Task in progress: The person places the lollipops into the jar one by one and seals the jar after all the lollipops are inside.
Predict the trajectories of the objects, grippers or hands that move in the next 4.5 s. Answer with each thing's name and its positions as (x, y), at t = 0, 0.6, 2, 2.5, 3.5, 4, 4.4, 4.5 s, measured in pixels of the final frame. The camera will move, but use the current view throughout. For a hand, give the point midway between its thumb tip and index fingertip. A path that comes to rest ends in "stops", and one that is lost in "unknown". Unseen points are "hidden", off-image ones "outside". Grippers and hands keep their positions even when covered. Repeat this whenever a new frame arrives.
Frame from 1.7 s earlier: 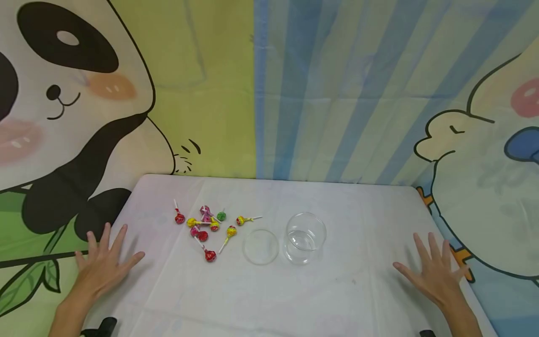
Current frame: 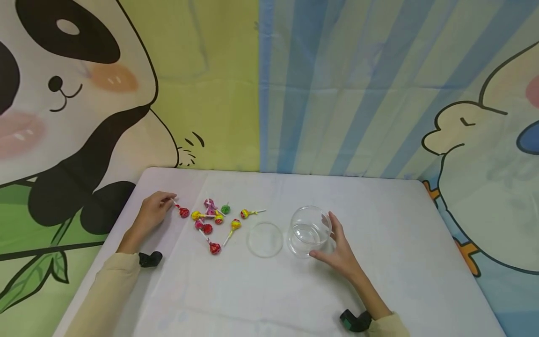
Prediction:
red lollipop: (183, 212) (180, 224) (239, 206) (272, 219) (297, 231) (302, 236) stops
left hand: (169, 200) (155, 226) (213, 205) (262, 206) (301, 224) (307, 228) stops

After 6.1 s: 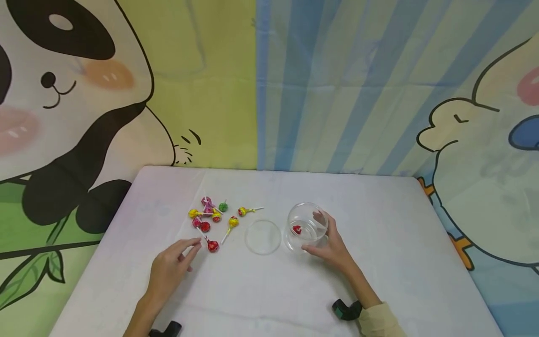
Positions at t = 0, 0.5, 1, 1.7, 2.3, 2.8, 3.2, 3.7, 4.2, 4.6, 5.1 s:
red lollipop: (212, 245) (212, 245) (217, 252) (221, 251) (259, 236) (280, 221) (290, 222) (300, 224) (303, 227) (303, 232) (303, 232)
left hand: (197, 247) (192, 232) (193, 256) (204, 254) (239, 236) (258, 219) (268, 219) (283, 223) (287, 225) (297, 225) (302, 222)

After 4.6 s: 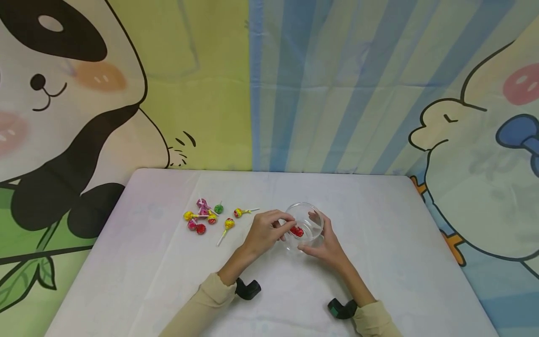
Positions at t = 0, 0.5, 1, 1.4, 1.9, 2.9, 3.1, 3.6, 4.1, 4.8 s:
green lollipop: (218, 209) (218, 209) (218, 209) (218, 209) (218, 209) (218, 209) (218, 209) (219, 210) (249, 209) (295, 219)
left hand: (293, 225) (298, 222) (300, 226) (286, 224) (217, 253) (220, 203) (223, 203) (220, 204) (227, 205) (271, 217)

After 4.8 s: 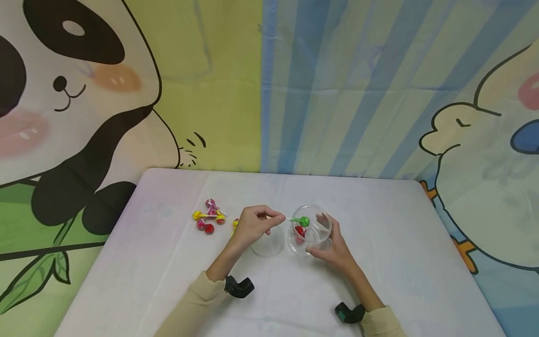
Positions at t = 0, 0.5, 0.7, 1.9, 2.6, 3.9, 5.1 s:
green lollipop: (303, 221) (306, 224) (303, 228) (306, 232) (318, 232) stops
red lollipop: (209, 228) (209, 228) (209, 228) (209, 228) (209, 228) (209, 228) (236, 240)
left hand: (280, 218) (296, 218) (299, 219) (306, 225) (271, 246) (201, 223) (220, 241)

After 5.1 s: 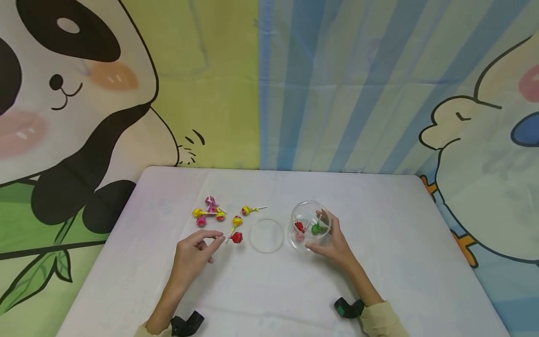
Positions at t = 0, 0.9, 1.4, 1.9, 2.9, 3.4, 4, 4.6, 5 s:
red lollipop: (236, 238) (273, 226) (311, 223) (313, 227) (310, 233) stops
left hand: (219, 239) (262, 221) (305, 218) (309, 221) (309, 221) (267, 237) (219, 224) (214, 215) (207, 213)

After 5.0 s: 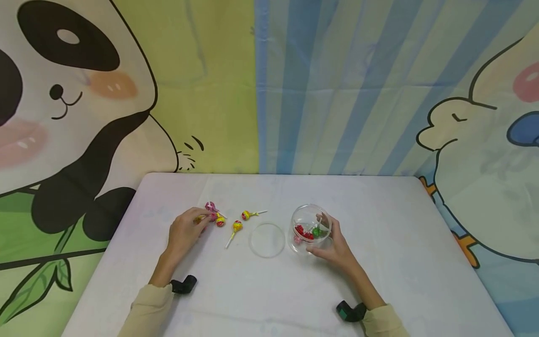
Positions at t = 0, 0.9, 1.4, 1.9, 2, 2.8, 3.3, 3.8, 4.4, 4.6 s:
yellow lollipop: hidden (186, 222) (233, 209) (293, 216) (296, 218) (312, 229) (315, 228) (315, 230) (310, 231) (310, 231)
left hand: (207, 218) (169, 223) (210, 214) (277, 211) (284, 214) (307, 223) stops

